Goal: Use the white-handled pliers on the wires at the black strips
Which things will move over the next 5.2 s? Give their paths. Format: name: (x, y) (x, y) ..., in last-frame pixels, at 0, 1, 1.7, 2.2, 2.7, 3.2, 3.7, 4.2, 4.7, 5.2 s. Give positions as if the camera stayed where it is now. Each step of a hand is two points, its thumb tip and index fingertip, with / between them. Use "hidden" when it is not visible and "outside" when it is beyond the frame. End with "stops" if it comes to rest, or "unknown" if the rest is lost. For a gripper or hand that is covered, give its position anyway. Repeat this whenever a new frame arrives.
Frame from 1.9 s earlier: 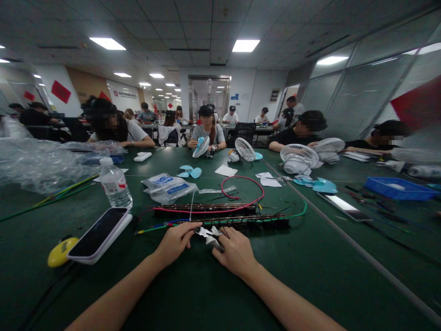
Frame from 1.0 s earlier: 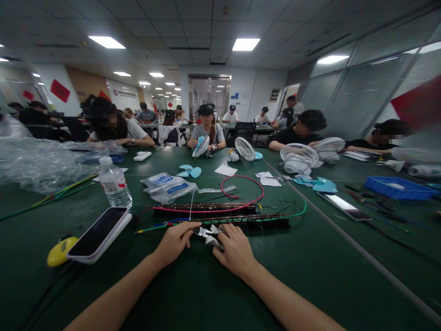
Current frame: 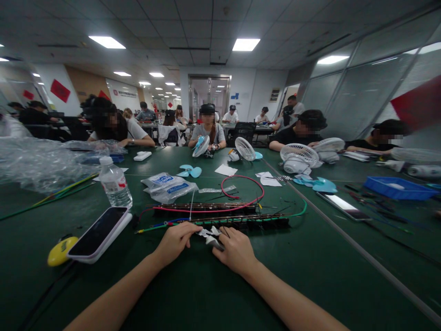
left hand: (192, 231)/(202, 228) (193, 231)/(203, 228) (191, 230)/(199, 218) stops

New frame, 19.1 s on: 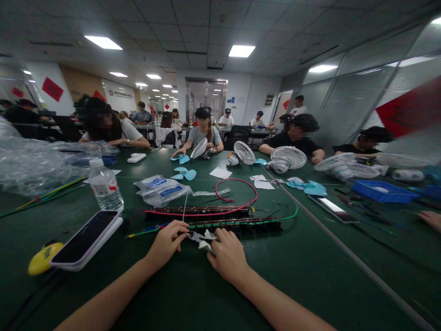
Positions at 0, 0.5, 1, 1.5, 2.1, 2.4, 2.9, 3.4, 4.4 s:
left hand: (186, 232)/(189, 233) (186, 232)/(189, 233) (186, 232)/(189, 233) (187, 232)/(189, 232) (186, 233)/(189, 233) (186, 232)/(189, 232) (185, 232)/(189, 232) (184, 234)/(189, 233) (189, 240)/(199, 232)

